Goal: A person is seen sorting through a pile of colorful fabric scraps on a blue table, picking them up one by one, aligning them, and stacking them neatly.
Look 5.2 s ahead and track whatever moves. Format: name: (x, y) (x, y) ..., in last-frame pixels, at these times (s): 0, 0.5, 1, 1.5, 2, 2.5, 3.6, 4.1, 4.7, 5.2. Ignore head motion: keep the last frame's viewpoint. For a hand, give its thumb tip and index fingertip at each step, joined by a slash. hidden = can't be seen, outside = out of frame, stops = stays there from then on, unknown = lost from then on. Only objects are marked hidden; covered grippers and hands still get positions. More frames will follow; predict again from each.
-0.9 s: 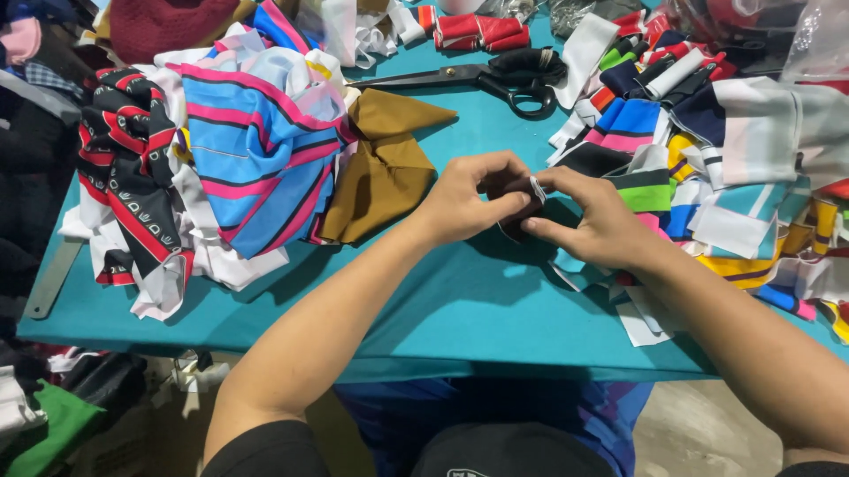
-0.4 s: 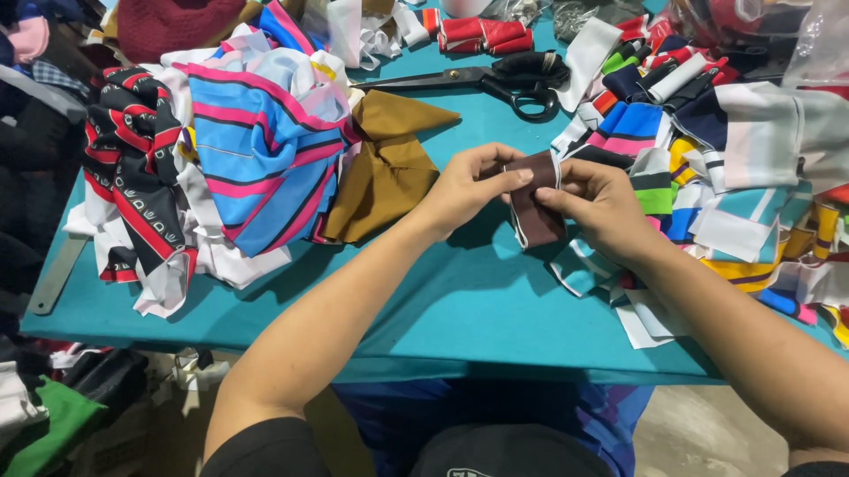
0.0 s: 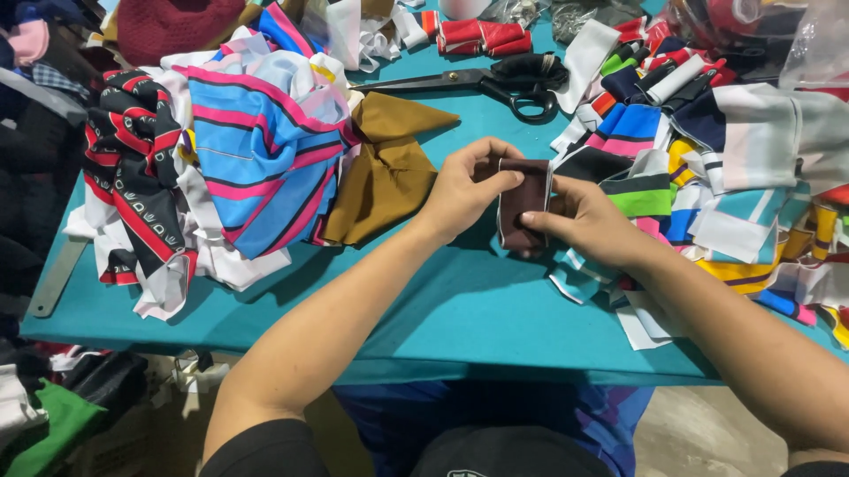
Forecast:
left hand: (522, 176)/(525, 160) (527, 186)/(529, 172) (529, 190)/(532, 190) (523, 188)/(521, 193) (518, 189)/(517, 194) (524, 185)/(523, 195) (529, 185)/(527, 198) (530, 186)/(529, 197) (520, 175)/(524, 189) (533, 187)/(537, 195)
right hand: (512, 219)/(510, 205) (533, 206)/(533, 171) (538, 181)/(538, 177) (536, 183)/(527, 180) (535, 183)/(524, 187) (539, 181)/(526, 186) (536, 184)/(531, 189) (542, 189)/(534, 193) (574, 156)/(601, 214) (553, 166)/(531, 145)

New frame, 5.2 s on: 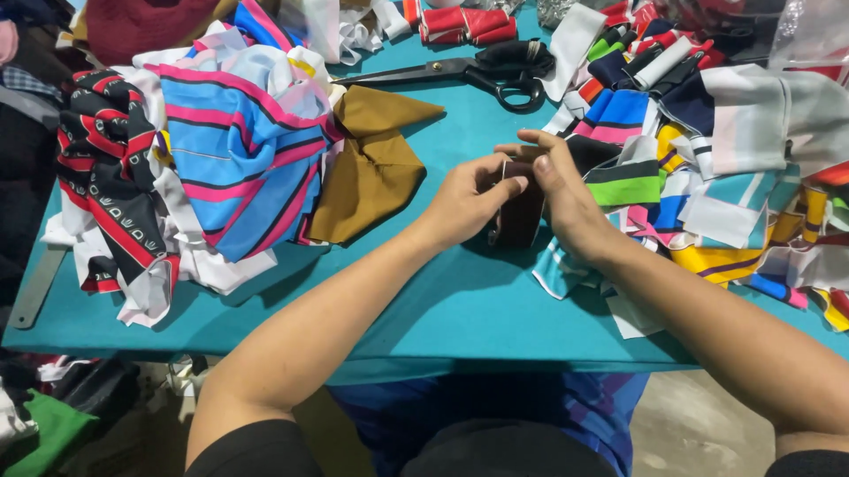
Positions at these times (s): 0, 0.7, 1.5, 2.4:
left hand: (520, 178)/(525, 187) (514, 179)/(516, 179) (506, 175)/(510, 166) (508, 178)/(513, 162)
right hand: (539, 157)/(517, 135) (523, 175)/(517, 167) (538, 172)/(526, 158) (528, 179)/(519, 174)

